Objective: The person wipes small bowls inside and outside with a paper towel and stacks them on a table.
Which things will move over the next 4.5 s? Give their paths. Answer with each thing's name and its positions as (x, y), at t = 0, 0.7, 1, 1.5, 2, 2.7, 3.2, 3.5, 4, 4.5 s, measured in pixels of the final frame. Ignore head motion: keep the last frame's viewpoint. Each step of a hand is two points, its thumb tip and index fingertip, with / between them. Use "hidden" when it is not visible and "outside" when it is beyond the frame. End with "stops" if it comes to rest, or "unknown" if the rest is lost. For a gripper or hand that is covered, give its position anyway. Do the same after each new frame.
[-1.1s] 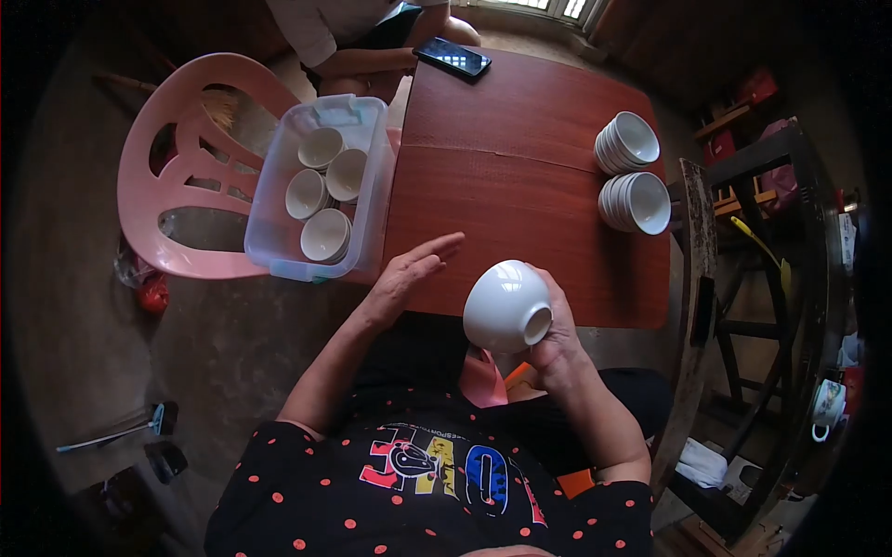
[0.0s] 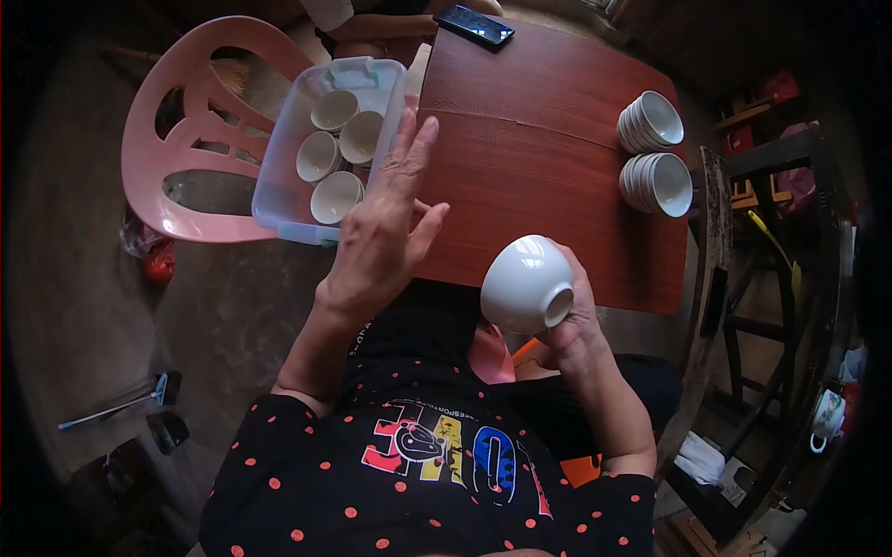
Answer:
small white bowl: (527, 284) (524, 283) (526, 284) (526, 283) (538, 287) (509, 302) (501, 301) (504, 285) (527, 281) (516, 289)
white paper towel: hidden hidden hidden hidden (567, 259) (525, 263) (532, 277) hidden hidden hidden
left hand: (441, 210)/(432, 130) (402, 127)/(383, 89) (435, 214)/(422, 174) (436, 39)/outside (517, 264)/(523, 235) (514, 319)/(510, 304) (489, 323)/(488, 302) (601, 385)/(648, 289) (470, 192)/(501, 128) (286, 62)/(343, 16)
right hand: (552, 241)/(529, 243) (552, 237)/(528, 241) (555, 238)/(529, 241) (557, 244)/(543, 248) (569, 237)/(543, 253) (523, 265)/(519, 260) (543, 249)/(526, 282) (536, 271)/(514, 274) (557, 248)/(532, 248) (540, 247)/(523, 255)

